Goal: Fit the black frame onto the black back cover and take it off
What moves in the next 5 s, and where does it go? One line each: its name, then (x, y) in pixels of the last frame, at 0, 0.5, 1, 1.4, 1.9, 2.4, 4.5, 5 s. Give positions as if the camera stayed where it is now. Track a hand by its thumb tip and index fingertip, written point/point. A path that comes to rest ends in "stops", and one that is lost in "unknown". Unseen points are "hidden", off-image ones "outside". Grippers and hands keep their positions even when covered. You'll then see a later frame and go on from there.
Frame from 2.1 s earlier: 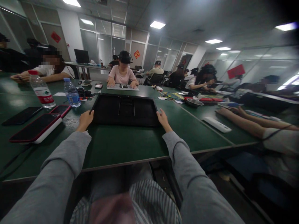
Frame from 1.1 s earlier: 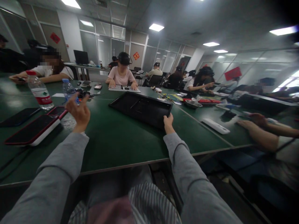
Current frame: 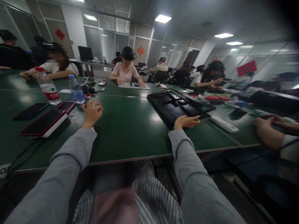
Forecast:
black rectangular monitor frame: (179, 106) (160, 96) (130, 98) (130, 97) (128, 95) (131, 95) (135, 98) (137, 99)
black monitor back cover: (179, 106) (179, 107) (179, 107) (179, 107) (179, 107) (179, 107) (136, 109) (136, 108)
left hand: (101, 109)/(103, 111) (100, 108)/(102, 108) (90, 99)/(93, 99) (88, 95)/(95, 103) (90, 95)/(93, 104) (92, 98)/(94, 106) unknown
right hand: (185, 116)/(201, 113) (168, 105)/(174, 97) (169, 106)/(177, 97) (167, 105)/(171, 99) (162, 104)/(164, 104) (165, 104)/(161, 106) (179, 103)/(165, 107) (168, 111)/(169, 110)

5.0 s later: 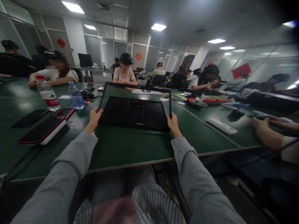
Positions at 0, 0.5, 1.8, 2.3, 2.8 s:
black rectangular monitor frame: (135, 105) (134, 113) (134, 113) (133, 116) (142, 111)
black monitor back cover: (135, 113) (135, 113) (135, 113) (133, 116) (142, 112)
left hand: (103, 109)/(100, 110) (102, 113)/(103, 113) (103, 115)/(100, 116) (101, 114)/(100, 116) (90, 112)/(85, 108)

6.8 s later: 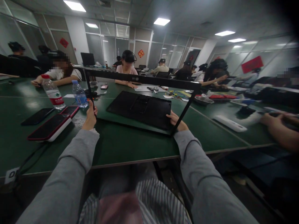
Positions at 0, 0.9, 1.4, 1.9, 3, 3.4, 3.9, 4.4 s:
black rectangular monitor frame: (137, 103) (136, 102) (137, 108) (136, 110) (136, 109) (136, 110) (139, 110) (164, 105)
black monitor back cover: (141, 110) (135, 112) (136, 110) (136, 110) (136, 110) (136, 110) (139, 110) (164, 106)
right hand: (164, 113)/(164, 108) (172, 113)/(168, 113) (166, 115)/(166, 116) (166, 116)/(166, 112) (166, 115)/(166, 111) (165, 115)/(165, 110) (167, 113)/(167, 108) (181, 115)/(189, 110)

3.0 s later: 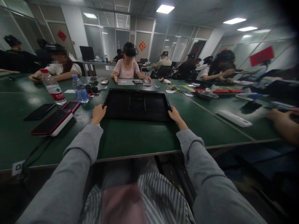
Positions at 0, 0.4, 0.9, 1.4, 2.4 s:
black rectangular monitor frame: (137, 105) (137, 105) (140, 105) (166, 100) (171, 90)
black monitor back cover: (137, 105) (137, 106) (140, 106) (166, 101) (177, 101)
left hand: (106, 107)/(103, 107) (106, 107)/(105, 107) (99, 104)/(98, 101) (98, 102)/(100, 99) (96, 105)/(97, 102)
right hand: (168, 110)/(168, 106) (167, 110)/(167, 105) (169, 108)/(169, 103) (184, 110)/(192, 105) (182, 102)/(191, 93)

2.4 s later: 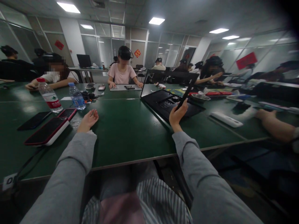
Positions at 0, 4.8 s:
black rectangular monitor frame: (165, 95) (132, 109)
left hand: (93, 112)/(95, 109) (103, 108)/(103, 109)
right hand: (176, 106)/(184, 97) (163, 116)/(160, 111)

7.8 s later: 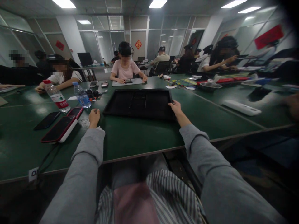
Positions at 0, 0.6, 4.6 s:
black rectangular monitor frame: (140, 104) (184, 98) (137, 94)
black monitor back cover: (140, 105) (184, 99) (140, 105)
left hand: (98, 110)/(96, 109) (97, 110)/(96, 109) (96, 96)/(97, 109)
right hand: (168, 104)/(167, 100) (195, 111)/(207, 109) (169, 106)/(168, 103)

